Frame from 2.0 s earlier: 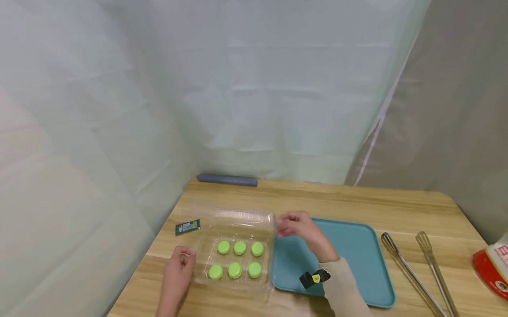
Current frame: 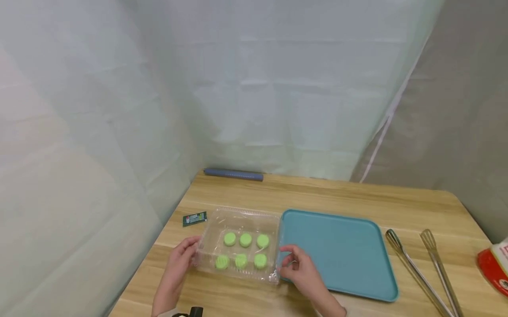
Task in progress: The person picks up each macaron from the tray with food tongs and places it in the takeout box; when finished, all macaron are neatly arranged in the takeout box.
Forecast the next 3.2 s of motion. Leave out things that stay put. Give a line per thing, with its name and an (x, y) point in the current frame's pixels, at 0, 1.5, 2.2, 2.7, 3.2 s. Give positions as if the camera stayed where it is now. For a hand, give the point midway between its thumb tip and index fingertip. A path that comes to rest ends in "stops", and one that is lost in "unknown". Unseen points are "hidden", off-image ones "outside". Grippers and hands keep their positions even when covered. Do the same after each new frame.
clear plastic takeout box with green macarons: (240, 246) (240, 245) (241, 244) (240, 241) (243, 235)
left hand: (190, 241) (190, 243) (191, 242) (192, 239) (195, 232)
right hand: (270, 261) (267, 283) (266, 281) (269, 263) (270, 257)

